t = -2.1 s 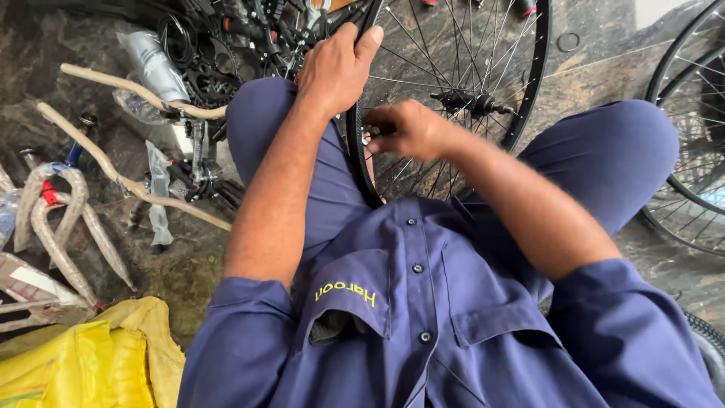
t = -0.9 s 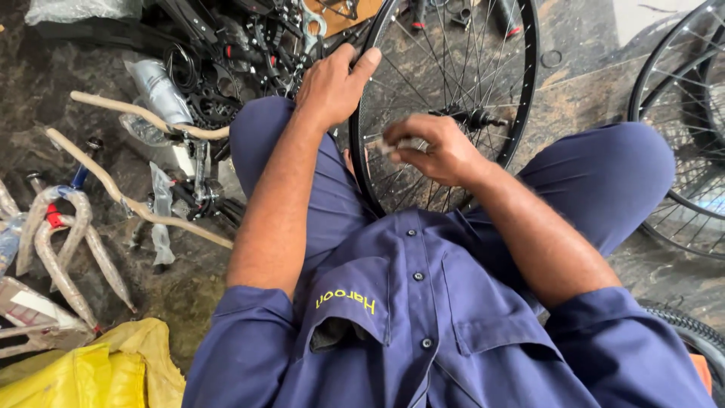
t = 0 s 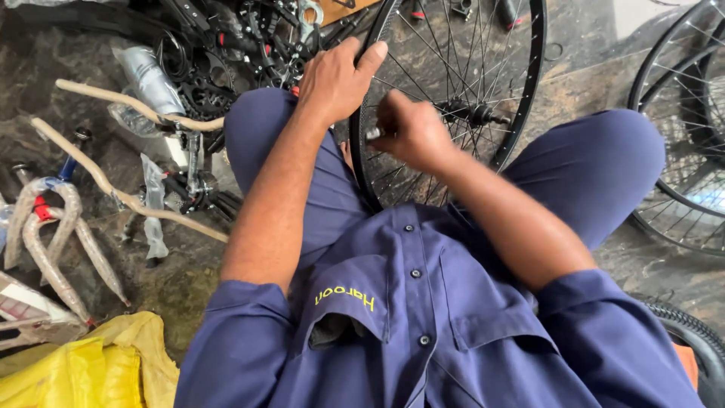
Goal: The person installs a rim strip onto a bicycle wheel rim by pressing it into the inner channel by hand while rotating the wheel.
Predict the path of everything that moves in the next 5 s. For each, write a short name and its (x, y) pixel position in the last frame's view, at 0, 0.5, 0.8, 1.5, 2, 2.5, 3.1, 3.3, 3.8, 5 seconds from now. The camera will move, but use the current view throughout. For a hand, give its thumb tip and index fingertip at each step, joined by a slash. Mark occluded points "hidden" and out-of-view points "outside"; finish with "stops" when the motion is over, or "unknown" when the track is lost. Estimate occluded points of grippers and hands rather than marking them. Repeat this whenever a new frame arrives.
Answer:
small silver spoke wrench: (373, 134) (372, 135) (371, 136) (371, 139) (376, 144) (370, 139) (371, 134) (373, 137) (379, 158) (366, 143)
left hand: (382, 47)/(357, 65) (382, 48)/(359, 65) (382, 49)/(359, 67) (381, 49)/(358, 64) (382, 49)/(359, 62) (382, 50)/(359, 63) (381, 50)/(360, 57) (383, 42)/(362, 44) (378, 40)/(353, 63) (380, 44)/(355, 64)
right hand: (370, 144)/(380, 121) (367, 139)/(373, 130) (373, 148)/(367, 125) (374, 154)/(371, 130) (375, 154)/(376, 134) (370, 148)/(380, 134) (372, 152)/(363, 127) (366, 154)/(366, 128) (384, 159)/(380, 147) (367, 151)/(367, 132)

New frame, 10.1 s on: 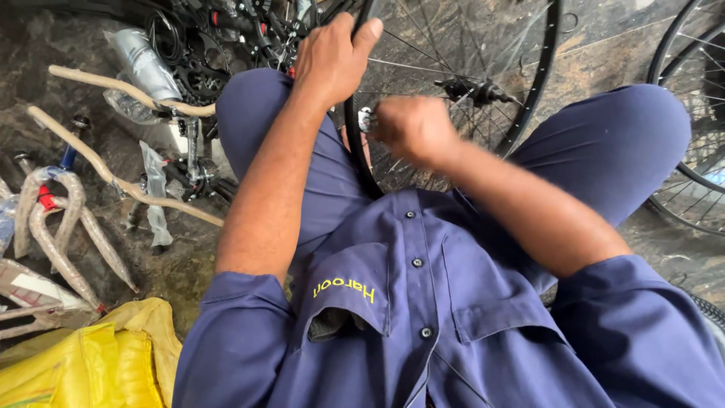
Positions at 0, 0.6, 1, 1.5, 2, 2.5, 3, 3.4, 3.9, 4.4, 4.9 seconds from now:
black spoked bicycle wheel: (455, 83) (454, 84) (444, 87) (449, 80) (445, 77) (449, 65) (445, 73) (455, 78) stops
small silver spoke wrench: (366, 119) (371, 121) (362, 133) (368, 109) (367, 114) (365, 118) (369, 119) (372, 120) (371, 124) (370, 121) (370, 117)
left hand: (377, 24)/(350, 41) (376, 26)/(351, 43) (373, 25)/(354, 14) (372, 26)/(344, 39) (367, 23)/(348, 38) (371, 18)/(349, 34) (375, 26)/(353, 44) (382, 21)/(358, 39) (377, 19)/(357, 32) (378, 21)/(354, 40) (381, 22)/(355, 42)
right hand: (369, 139)/(377, 120) (366, 139)/(372, 113) (367, 141)/(366, 137) (368, 109)/(365, 95) (350, 127)/(364, 113) (360, 132)/(362, 112) (364, 138)/(370, 115) (370, 133)/(370, 110) (372, 128)/(372, 107) (363, 122)/(367, 114) (373, 134)/(373, 109)

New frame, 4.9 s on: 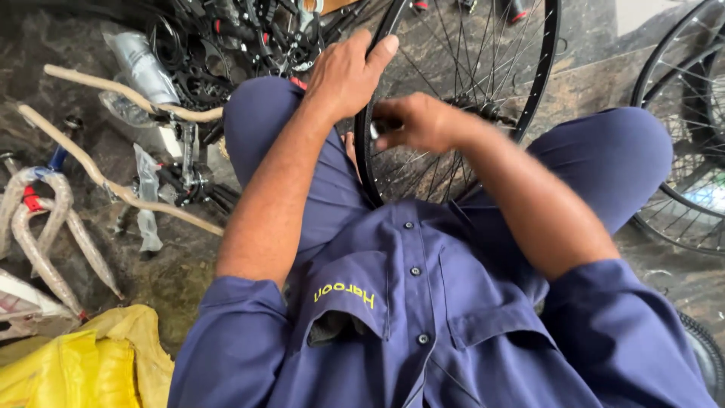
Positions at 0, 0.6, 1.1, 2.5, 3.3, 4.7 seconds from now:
small silver spoke wrench: (376, 129) (377, 129) (377, 129) (377, 130) (391, 143) (378, 131)

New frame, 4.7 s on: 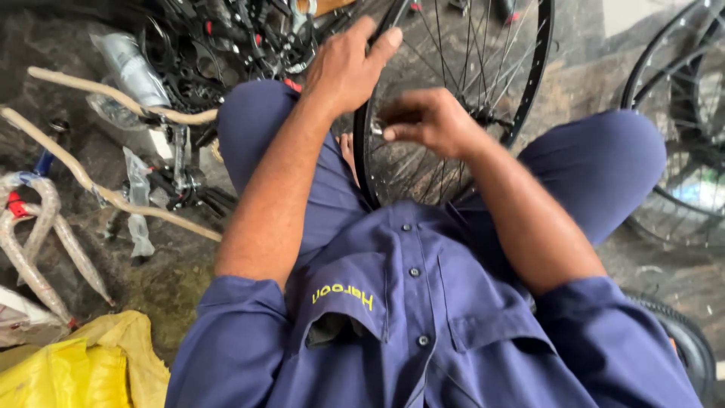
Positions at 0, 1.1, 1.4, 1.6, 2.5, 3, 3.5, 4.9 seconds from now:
right hand: (385, 136)/(379, 116) (370, 134)/(375, 120) (383, 138)/(375, 116) (378, 144)/(376, 120) (378, 146)/(377, 120) (389, 129)/(385, 112) (376, 146)/(371, 110) (378, 144)/(380, 109)

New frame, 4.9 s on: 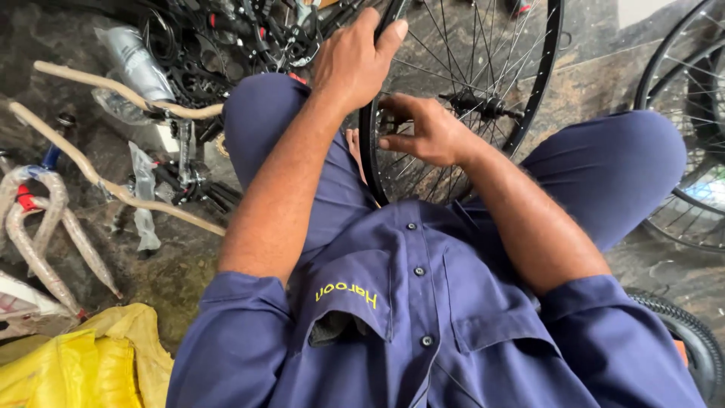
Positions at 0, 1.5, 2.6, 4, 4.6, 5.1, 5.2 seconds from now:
small silver spoke wrench: (386, 122) hidden (394, 75) hidden (389, 86) (391, 94) (386, 93)
left hand: (400, 22)/(377, 23) (396, 28)/(371, 38) (395, 32)/(370, 32) (399, 32)/(368, 43) (398, 28)/(367, 43) (399, 35)/(369, 50) (399, 35)/(369, 52)
right hand: (380, 139)/(382, 103) (370, 130)/(384, 118) (383, 90)/(390, 60) (384, 84)/(390, 70) (380, 98)/(391, 74) (388, 106)/(380, 79) (390, 107)/(382, 77)

